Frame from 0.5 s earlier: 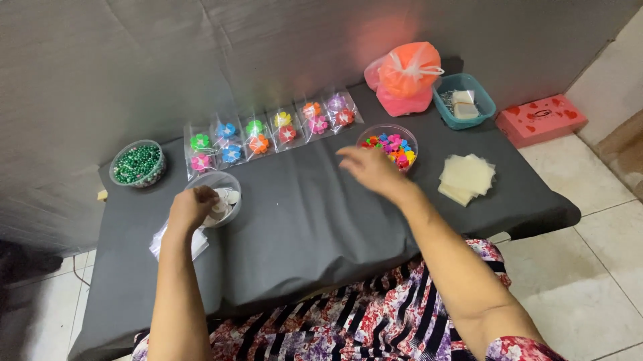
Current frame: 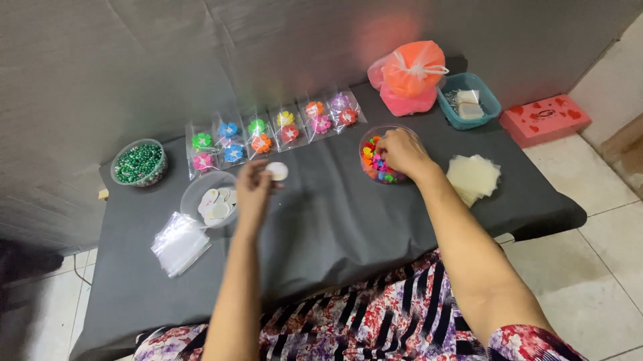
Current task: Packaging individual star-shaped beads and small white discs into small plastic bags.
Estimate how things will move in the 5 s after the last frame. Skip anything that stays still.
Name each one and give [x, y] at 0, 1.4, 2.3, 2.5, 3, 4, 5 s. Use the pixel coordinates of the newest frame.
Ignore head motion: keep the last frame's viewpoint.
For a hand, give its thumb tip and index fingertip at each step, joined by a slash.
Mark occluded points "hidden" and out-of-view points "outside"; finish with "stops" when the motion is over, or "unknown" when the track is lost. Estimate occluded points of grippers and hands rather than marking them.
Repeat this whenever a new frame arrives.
small white disc: [277, 171] [322, 177] [325, 180] [326, 183] [327, 185] [332, 189] [328, 184]
left hand: [268, 172]/[266, 162] [317, 183]/[317, 171] [323, 185]/[321, 174] [324, 184]/[324, 176] [325, 186]/[322, 177] [330, 190]/[315, 165] [326, 185]/[322, 172]
right hand: [383, 153]/[380, 154] [391, 160]/[395, 152] [372, 142]/[369, 138] [348, 159]/[346, 154] [338, 173]/[336, 168] [330, 185]/[330, 175] [382, 156]/[380, 161]

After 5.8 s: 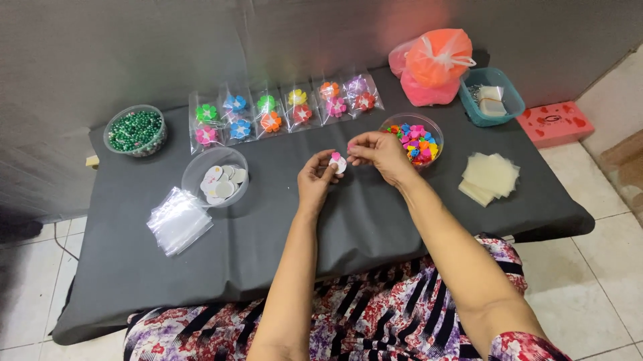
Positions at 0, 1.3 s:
right hand: [351, 150]/[350, 144] [407, 133]/[406, 131]

